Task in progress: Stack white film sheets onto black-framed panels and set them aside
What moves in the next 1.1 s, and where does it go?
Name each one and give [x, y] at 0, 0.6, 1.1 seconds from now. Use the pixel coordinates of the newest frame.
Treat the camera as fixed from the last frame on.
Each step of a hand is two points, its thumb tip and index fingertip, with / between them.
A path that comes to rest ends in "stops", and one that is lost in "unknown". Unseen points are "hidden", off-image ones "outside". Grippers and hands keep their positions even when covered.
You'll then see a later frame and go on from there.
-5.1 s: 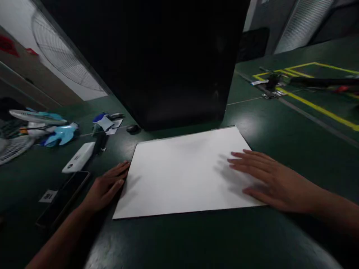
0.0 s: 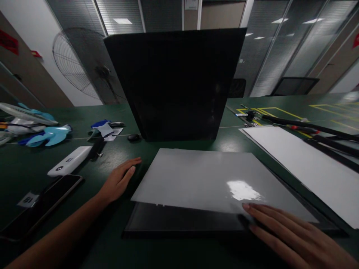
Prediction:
left hand: [135, 168]/[141, 162] [140, 182]/[147, 181] [140, 179]/[146, 176]

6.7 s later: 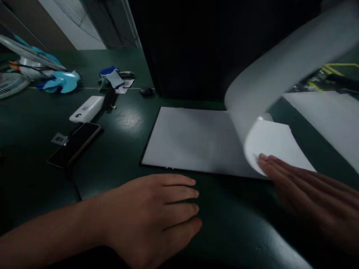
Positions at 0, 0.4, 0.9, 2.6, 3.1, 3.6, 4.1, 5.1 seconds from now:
opaque white film sheet: [264, 112] [217, 144] [215, 141] [221, 143] [186, 167] hidden hidden hidden
translucent white film sheet: [331, 123] [331, 123] [331, 123] hidden [216, 139] [219, 141] [215, 143] [179, 138]
translucent white film sheet: hidden hidden hidden hidden [354, 116] [354, 116] outside [248, 144]
left hand: [184, 241]/[212, 239] [161, 167]/[171, 146] [154, 168]/[168, 146] [157, 170]/[162, 151] [155, 169]/[154, 156] [159, 171]/[162, 153] [156, 167]/[161, 153] [157, 168]/[161, 153]
right hand: [278, 191]/[255, 177] [249, 179]/[229, 171] [258, 172]/[248, 154] unknown

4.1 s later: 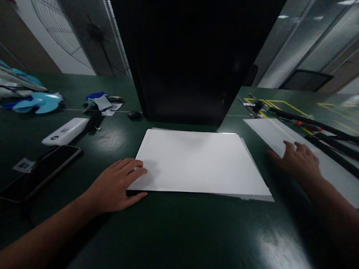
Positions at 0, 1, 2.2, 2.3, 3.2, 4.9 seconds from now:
translucent white film sheet: [196, 161] [164, 158] hidden hidden hidden hidden
translucent white film sheet: [300, 153] [218, 160] [208, 162] [208, 162] [209, 162] [202, 160]
left hand: [142, 190]/[148, 173] [142, 190]/[147, 173] [141, 187]/[145, 178] [142, 188]/[145, 178] [143, 188]/[147, 172] [144, 188]/[149, 165]
right hand: [272, 148]/[288, 143] [226, 184]/[219, 176] [206, 196]/[204, 184] [206, 197]/[204, 184] [205, 194]/[202, 180] [250, 155]/[249, 152]

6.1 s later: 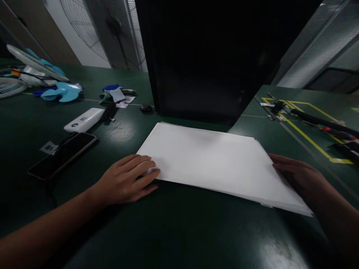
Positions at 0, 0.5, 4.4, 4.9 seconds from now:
translucent white film sheet: [210, 158] [205, 161] [343, 138] [343, 138]
left hand: [151, 183]/[159, 173] [142, 184]/[156, 184] [144, 162]/[146, 157] [143, 162]/[145, 158]
right hand: [273, 162]/[262, 156] [270, 166]/[269, 163] unknown

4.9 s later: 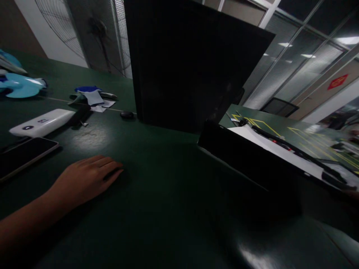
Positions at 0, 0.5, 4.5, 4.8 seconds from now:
translucent white film sheet: [275, 148] [275, 148] [181, 159] [160, 161]
left hand: [119, 173]/[122, 167] [111, 165]/[116, 157] [119, 194]/[126, 160] [106, 197]/[105, 174]

